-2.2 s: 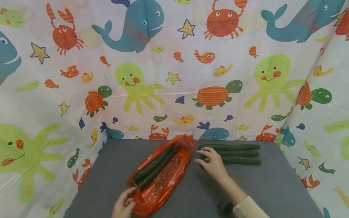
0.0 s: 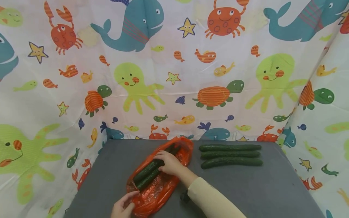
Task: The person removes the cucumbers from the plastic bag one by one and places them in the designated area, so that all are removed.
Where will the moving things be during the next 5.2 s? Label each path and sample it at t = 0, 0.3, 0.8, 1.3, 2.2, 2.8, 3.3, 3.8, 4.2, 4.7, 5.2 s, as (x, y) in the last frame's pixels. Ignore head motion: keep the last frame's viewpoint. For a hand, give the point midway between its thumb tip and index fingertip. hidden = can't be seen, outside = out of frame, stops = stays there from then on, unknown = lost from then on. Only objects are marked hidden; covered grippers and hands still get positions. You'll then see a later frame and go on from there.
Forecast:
curved dark green cucumber: (154, 165) (154, 164) (157, 166) (157, 165) (163, 162) (161, 164) (171, 164) (192, 163) (204, 164) (220, 166) (231, 169)
right hand: (158, 163) (158, 164) (157, 166) (158, 164) (165, 161) (164, 163) (176, 162) (194, 163) (204, 164) (219, 166) (229, 169)

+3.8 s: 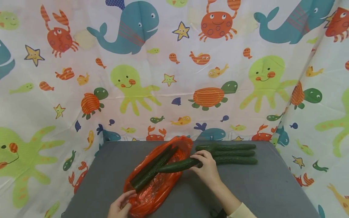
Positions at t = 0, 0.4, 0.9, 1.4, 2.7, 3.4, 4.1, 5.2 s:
curved dark green cucumber: (188, 163) (200, 163) (216, 165) (226, 167) (228, 170) stops
left hand: (135, 196) (135, 196) (135, 195) (135, 196) (134, 196) (137, 192) (142, 189) (138, 189)
right hand: (191, 162) (200, 163) (215, 165) (225, 168) (227, 170) (219, 166) (179, 166) (153, 169)

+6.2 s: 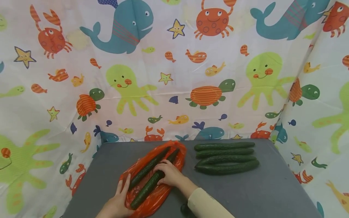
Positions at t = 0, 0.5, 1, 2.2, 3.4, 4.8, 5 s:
long tapered cucumber: (155, 179) (156, 179) (155, 173) (151, 181) (189, 175) (219, 174) (223, 175)
right hand: (157, 176) (158, 175) (158, 170) (155, 176) (190, 173) (216, 174) (220, 174)

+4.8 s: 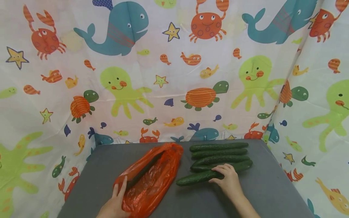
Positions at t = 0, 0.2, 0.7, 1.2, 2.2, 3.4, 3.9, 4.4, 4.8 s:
long tapered cucumber: (214, 174) (217, 175) (224, 177) (228, 177) stops
slim dark green cucumber: (144, 171) (144, 171) (144, 171) (144, 171) (144, 171) (144, 171) (144, 170) (149, 175) (151, 178)
right hand: (212, 174) (215, 175) (222, 176) (226, 176) (210, 165) (150, 168) (149, 171) (151, 174) (151, 178)

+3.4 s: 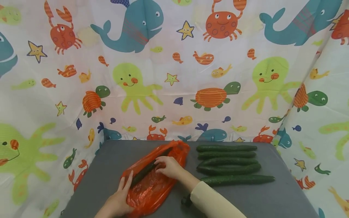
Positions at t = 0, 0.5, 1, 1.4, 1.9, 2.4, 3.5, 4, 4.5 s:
slim dark green cucumber: (151, 167) (151, 168) (156, 173) (158, 175) (156, 173) (152, 175) (173, 177) (201, 179) (228, 183)
right hand: (157, 165) (156, 169) (158, 172) (158, 176) (156, 172) (154, 173) (175, 176) (199, 179) (221, 182)

